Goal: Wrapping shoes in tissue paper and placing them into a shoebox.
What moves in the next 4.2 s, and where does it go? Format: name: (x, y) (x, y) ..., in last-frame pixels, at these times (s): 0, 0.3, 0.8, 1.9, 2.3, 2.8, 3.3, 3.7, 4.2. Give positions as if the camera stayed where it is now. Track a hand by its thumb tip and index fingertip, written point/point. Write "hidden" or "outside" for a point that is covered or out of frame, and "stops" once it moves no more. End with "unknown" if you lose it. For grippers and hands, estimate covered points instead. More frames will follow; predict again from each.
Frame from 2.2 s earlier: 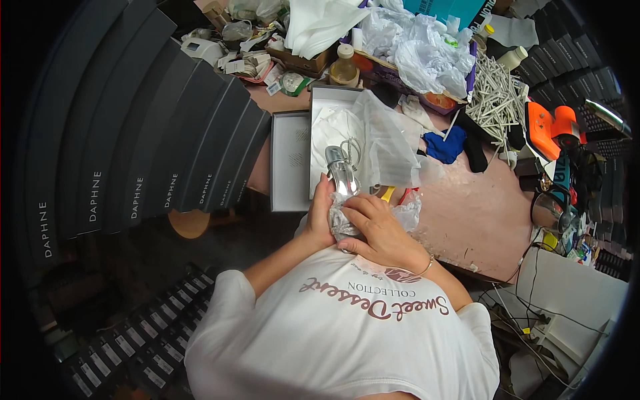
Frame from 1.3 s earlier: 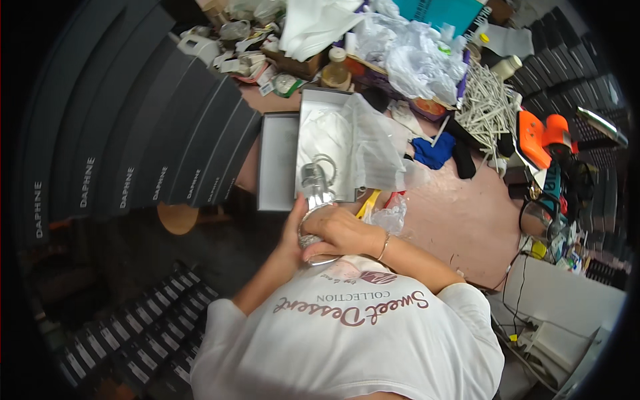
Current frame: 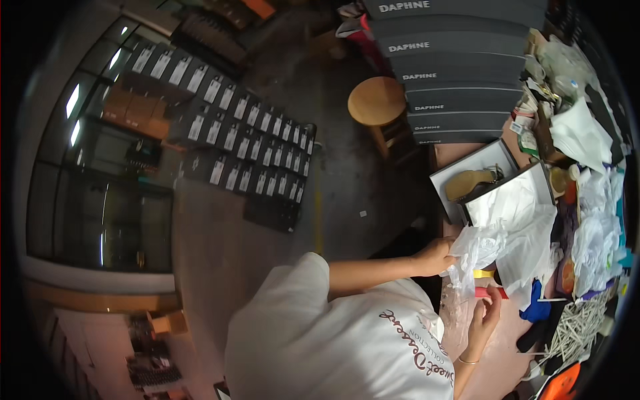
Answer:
crumpled white tissue paper: (468, 265) (473, 283) (524, 276) (546, 230) (533, 241) (538, 253) (553, 249) (560, 263) (556, 252)
left hand: (456, 265)/(462, 257) (470, 282)/(473, 265) (502, 262)/(507, 259) (510, 251)/(523, 245) (509, 229)/(515, 231) (507, 216)/(508, 224) (532, 227)/(534, 227) (516, 243)/(522, 243) (496, 243)/(505, 245)
right hand: (479, 299)/(487, 289) (491, 282)/(494, 275) (511, 282)/(510, 276) (498, 244)/(508, 241) (519, 257)/(531, 255) (520, 258)/(530, 253) (524, 282)/(549, 257) (553, 257)/(559, 257) (557, 264)/(559, 262)

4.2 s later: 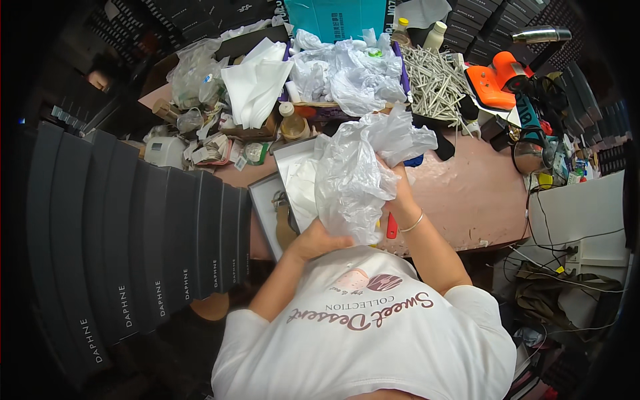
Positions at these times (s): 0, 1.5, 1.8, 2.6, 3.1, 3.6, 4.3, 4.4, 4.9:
crumpled white tissue paper: (362, 170) (351, 193) (355, 201) (345, 218) (341, 213) (342, 208) (341, 215) (344, 219) (334, 223)
left hand: (345, 230)/(348, 215) (335, 194)/(349, 195) (346, 209)/(347, 202) (339, 200)/(349, 194) (335, 206)/(336, 190) (342, 215)/(349, 205) (331, 217)/(336, 199) (331, 219)/(334, 201) (330, 230)/(330, 217)
right hand: (374, 152)/(372, 145) (363, 183)/(363, 173) (370, 191)/(371, 182) (365, 201)/(353, 183) (400, 222)/(391, 197) (367, 221)/(357, 195) (367, 220)/(363, 206) (371, 222)/(365, 205) (366, 240)/(362, 208)

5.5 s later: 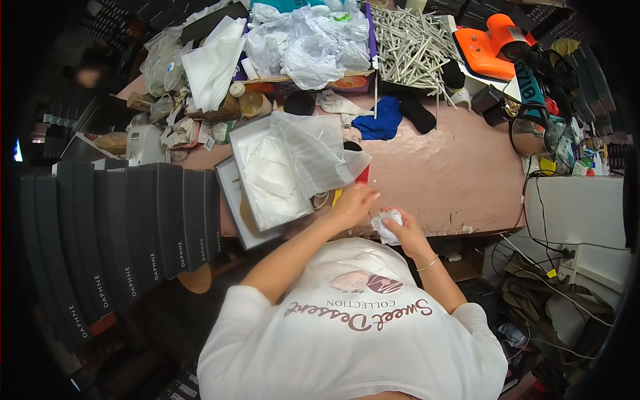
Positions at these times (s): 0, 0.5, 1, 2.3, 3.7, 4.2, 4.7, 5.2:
silver high-heeled sandal: hidden (324, 160) (301, 170) (281, 212) (269, 205) (280, 209) (282, 205) (245, 206)
crumpled white tissue paper: (388, 226) (325, 197) (331, 189) (280, 226) (277, 238) (272, 241) (277, 239) (240, 231)
translucent box liner sheet: (318, 150) (288, 162) (283, 146) (314, 146) stops
left hand: (370, 196)/(370, 186) (284, 164)/(283, 154) (287, 178)/(282, 153) (280, 187)/(300, 189) (263, 190)/(285, 191) (283, 188)/(286, 178) (279, 181)/(283, 167) (243, 169)/(256, 174)
right hand: (381, 221)/(377, 211) (321, 204)/(321, 192) (323, 177)/(316, 169) (288, 244)/(283, 230) (274, 263)/(275, 238) (296, 207)/(296, 184) (308, 195)/(305, 185) (354, 188)/(356, 179)

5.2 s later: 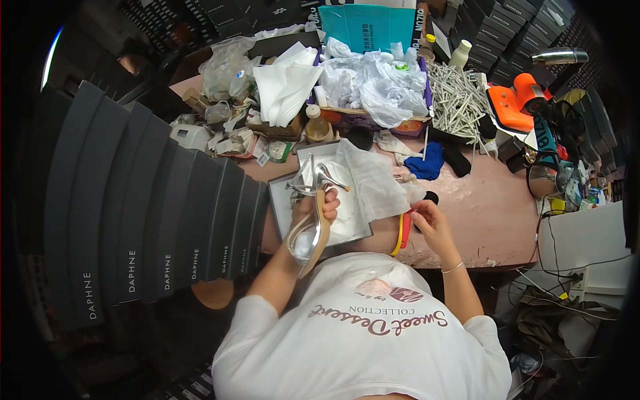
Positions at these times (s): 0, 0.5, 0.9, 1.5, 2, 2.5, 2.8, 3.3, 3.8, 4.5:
silver high-heeled sandal: (313, 220) (332, 234) (369, 242) (394, 254) (397, 250) (375, 247) (380, 250) (396, 224) (373, 250) (432, 229)
crumpled white tissue paper: (303, 243) (303, 262) (349, 268) (377, 287) (364, 271) (343, 268) (363, 247) (392, 215) (374, 233) hidden
black oval pad: (429, 201) (429, 201) (429, 201) (423, 211) (435, 200) (431, 184) (449, 204) stops
left hand: (316, 184)/(329, 191) (340, 213)/(352, 221) (384, 218)/(389, 233) (397, 242)/(396, 221) (408, 240)/(416, 245) (366, 218)/(390, 208) (381, 214)/(400, 211) (392, 253)/(398, 268) (376, 262)/(382, 249) (323, 172)/(323, 167)
right hand: (413, 215)/(413, 208) (423, 214)/(424, 208) (427, 213)/(422, 177) (422, 212)/(428, 196) (440, 220)/(432, 204) (440, 190)/(437, 174) (426, 227)/(420, 206) (407, 233)/(403, 222) (371, 277)/(395, 236) (425, 242)/(436, 214)

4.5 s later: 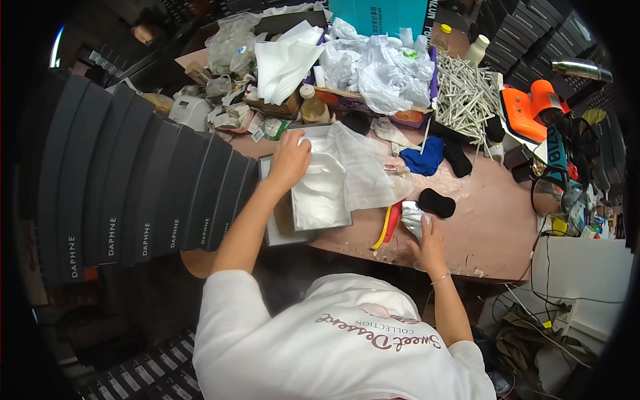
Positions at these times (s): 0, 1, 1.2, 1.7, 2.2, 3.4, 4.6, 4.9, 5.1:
silver high-heeled sandal: (417, 228) (423, 269) (423, 269) (444, 221) (428, 220) (349, 328) hidden hidden hidden
white shoe dust bag: (320, 175) (301, 302) (321, 315) (341, 314) (349, 307) (327, 307) (464, 229) stops
white shoe dust bag: hidden (314, 201) (314, 201) (314, 201) (314, 201) (314, 201) (314, 185) (314, 186) (323, 213)
left hand: (307, 155)/(308, 150) (271, 321)/(263, 312) (315, 316)/(309, 300) (342, 312)/(331, 305) (323, 313)/(319, 307) (322, 312)/(320, 305) (314, 181)/(313, 177) (330, 209)/(325, 208) (353, 256)/(343, 254)
right hand: (409, 241)/(424, 213) (331, 281)/(326, 289) (320, 330)/(330, 331) (443, 227)/(451, 212) (429, 232)/(420, 215) (365, 305)/(343, 304) (455, 269)/(452, 255) (383, 229)/(375, 218) (342, 215)/(339, 213)

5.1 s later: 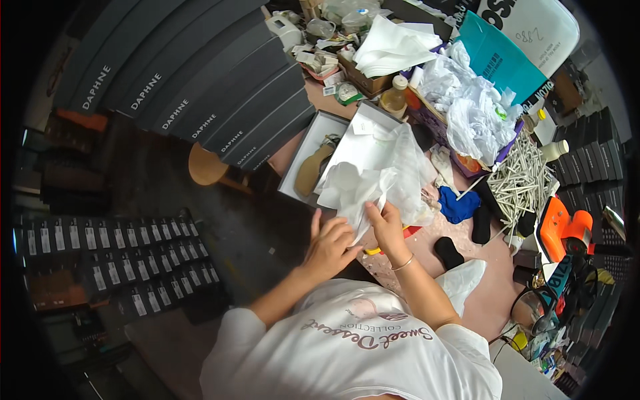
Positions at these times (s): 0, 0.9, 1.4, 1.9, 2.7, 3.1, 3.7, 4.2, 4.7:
silver high-heeled sandal: (313, 168) (326, 166) (291, 203) (278, 240) (260, 255) (253, 253) hidden hidden hidden
white shoe dust bag: (355, 192) (240, 271) (232, 273) (273, 277) (206, 252) (212, 259) (236, 232) (279, 226) (291, 171)
left hand: (352, 246)/(345, 239) (249, 266)/(247, 257) (257, 247)/(262, 227) (290, 245)/(297, 237) (227, 245)/(229, 237) (234, 246)/(231, 236) (263, 273)/(270, 268) (249, 253)/(252, 222) (309, 216)/(307, 205)
right hand: (367, 205)/(364, 201) (330, 159)/(323, 151) (296, 213)/(296, 212) (302, 273)/(283, 229) (274, 269)/(259, 240) (267, 245)/(250, 247) (264, 222)/(255, 212) (288, 218)/(281, 204) (358, 247)/(348, 228)

